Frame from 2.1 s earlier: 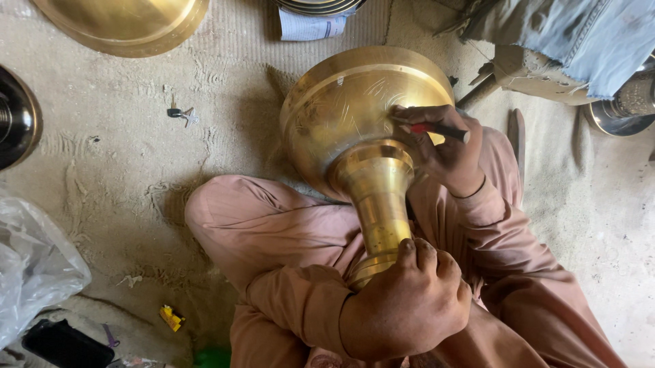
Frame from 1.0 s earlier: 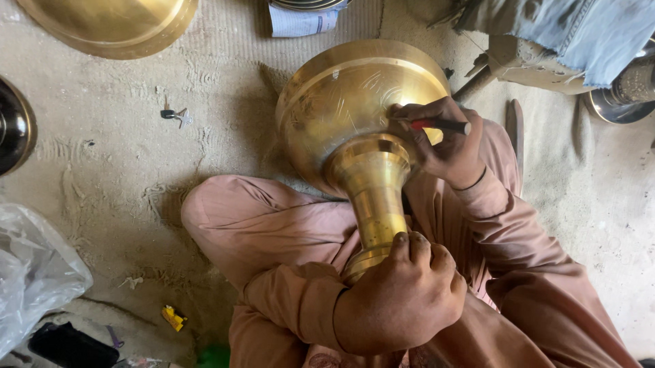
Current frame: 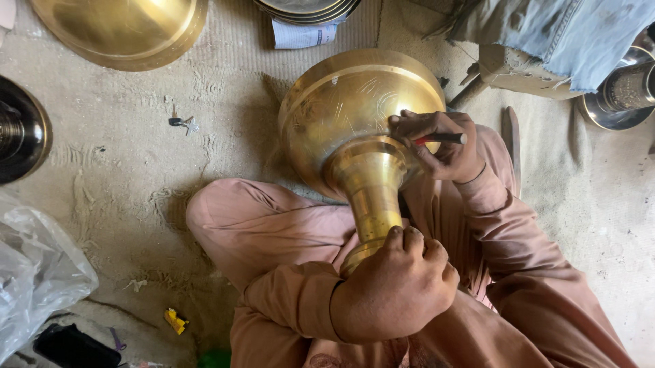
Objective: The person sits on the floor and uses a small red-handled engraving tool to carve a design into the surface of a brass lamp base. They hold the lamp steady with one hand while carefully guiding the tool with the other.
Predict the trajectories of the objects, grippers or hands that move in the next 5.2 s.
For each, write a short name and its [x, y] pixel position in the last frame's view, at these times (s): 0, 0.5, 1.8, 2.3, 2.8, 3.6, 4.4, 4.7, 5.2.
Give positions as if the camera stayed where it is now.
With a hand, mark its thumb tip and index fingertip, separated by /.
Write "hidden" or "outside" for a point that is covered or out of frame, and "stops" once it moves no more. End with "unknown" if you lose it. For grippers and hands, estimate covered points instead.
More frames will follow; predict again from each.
brass lamp base: [365, 149] [384, 176] [406, 193] [401, 190] [402, 185] [398, 183] [403, 186] stops
red-handled engraving tool: [425, 139] [456, 62] [492, 129] [444, 183] [441, 183] [440, 191] [459, 176] [454, 174] [453, 169]
left hand: [435, 285]/[428, 265] [462, 312]/[450, 296] [500, 332]/[483, 295] [488, 332]/[476, 307] [484, 323]/[479, 303] [485, 324]/[479, 302] [488, 326]/[483, 301] [491, 331]/[485, 303] [505, 333]/[481, 299]
right hand: [408, 141]/[409, 135] [435, 48]/[452, 42] [476, 108]/[488, 105] [425, 171]/[437, 173] [424, 170]/[435, 176] [415, 183]/[429, 186] [435, 172]/[440, 169] [431, 173]/[438, 165] [430, 168]/[442, 162]

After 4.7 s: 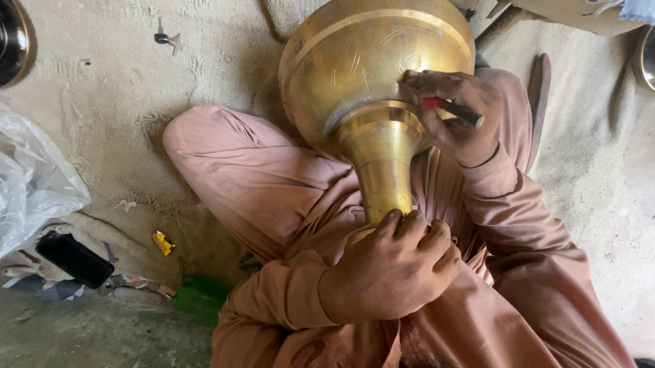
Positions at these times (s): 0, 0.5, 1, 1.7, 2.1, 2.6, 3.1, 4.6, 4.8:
red-handled engraving tool: [439, 103] [441, 100] [444, 106] [437, 105] [442, 103] [447, 108] [435, 114] [424, 117] [492, 58]
left hand: [446, 276]/[446, 248] [460, 279]/[442, 243] [445, 267]/[442, 241] [448, 270]/[447, 243] [443, 267]/[445, 242] [445, 268]/[441, 242] [446, 264]/[442, 240] [449, 262]/[443, 239] [440, 270]/[439, 242]
right hand: [413, 100]/[423, 90] [415, 97]/[430, 89] [417, 105]/[428, 98] [415, 101]/[423, 93] [415, 103]/[428, 94] [419, 112]/[422, 102] [416, 100]/[428, 103] [399, 109]/[412, 111] [469, 29]/[476, 38]

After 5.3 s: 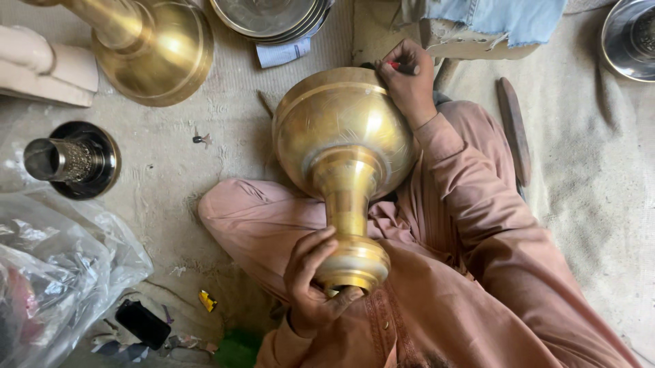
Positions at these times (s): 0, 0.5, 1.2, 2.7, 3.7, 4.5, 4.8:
brass lamp base: [346, 164] [330, 168] [320, 164] stops
red-handled engraving tool: [395, 65] [432, 116] [377, 161] [365, 162] [367, 140] [373, 143] [376, 146]
left hand: [361, 290]/[335, 240] [372, 298]/[379, 261] [389, 292]/[383, 261] [386, 281]/[383, 253] [391, 285]/[382, 256] stops
right hand: [373, 53]/[382, 57] [415, 86]/[417, 92] [360, 159]/[366, 158] [344, 164]/[355, 161] [353, 142]/[355, 134] [355, 141]/[360, 137] [357, 147]/[365, 143]

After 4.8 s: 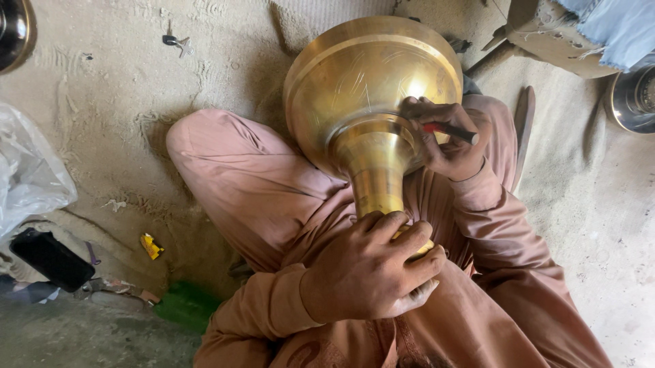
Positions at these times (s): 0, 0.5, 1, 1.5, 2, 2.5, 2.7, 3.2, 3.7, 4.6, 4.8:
brass lamp base: [374, 127] [373, 128] [372, 126] [374, 129] [375, 126] [375, 125] [374, 125] [378, 138] [381, 149] [380, 132] [379, 131]
red-handled engraving tool: [434, 127] [432, 121] [433, 121] [443, 127] [429, 135] [424, 138] [421, 138] [446, 17] [484, 54] [425, 137] [425, 136]
left hand: [435, 287]/[434, 257] [434, 288]/[435, 259] [436, 287]/[436, 256] [434, 288]/[435, 258] [433, 284]/[436, 254] [434, 282]/[437, 253] [433, 282]/[436, 253] [420, 307]/[427, 272] [399, 299]/[413, 259] [427, 305]/[444, 264] [426, 305]/[443, 263]
right hand: [409, 121]/[422, 119] [411, 112]/[420, 108] [410, 114]/[420, 110] [419, 119]/[428, 116] [409, 119]/[420, 125] [401, 122]/[413, 131] [396, 126]/[414, 133] [427, 8]/[446, 0] [465, 32]/[475, 43] [405, 117]/[417, 125] [406, 116]/[416, 126]

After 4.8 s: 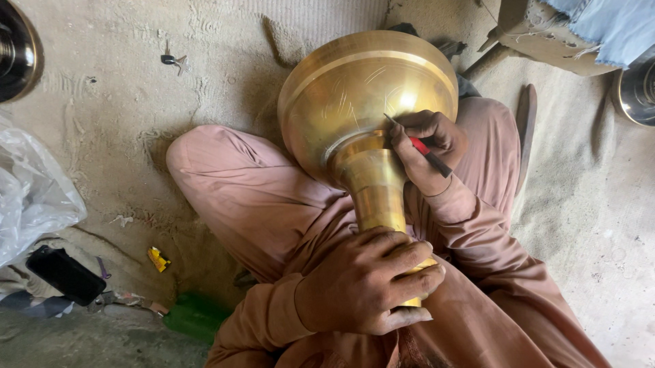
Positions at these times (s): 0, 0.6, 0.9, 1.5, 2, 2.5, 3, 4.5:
red-handled engraving tool: [419, 145] [410, 151] [435, 127] [420, 129] [427, 133] [419, 137] [422, 135] [413, 153]
right hand: [399, 126]/[410, 135] [386, 147]/[397, 147] [416, 119]/[424, 113] [406, 124]/[409, 117] [406, 129]/[414, 126] [403, 130]/[408, 126] [405, 131]/[412, 124] [387, 143]/[403, 148]

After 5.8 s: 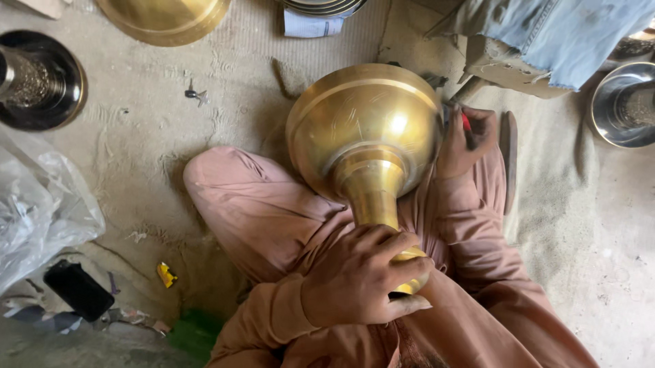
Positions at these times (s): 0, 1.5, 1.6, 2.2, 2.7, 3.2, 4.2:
brass lamp base: [367, 160] [361, 149] stops
red-handled engraving tool: [465, 123] [400, 157] [410, 152] [413, 139] stops
left hand: [423, 309]/[420, 274] [414, 297]/[419, 261] [414, 297]/[418, 262] [411, 302]/[416, 266] stops
right hand: [460, 102]/[463, 110] [380, 150]/[388, 150] [389, 144]/[395, 140] [395, 136]/[396, 126] [391, 136]/[397, 128] [394, 141]/[401, 136] [394, 141]/[401, 135]

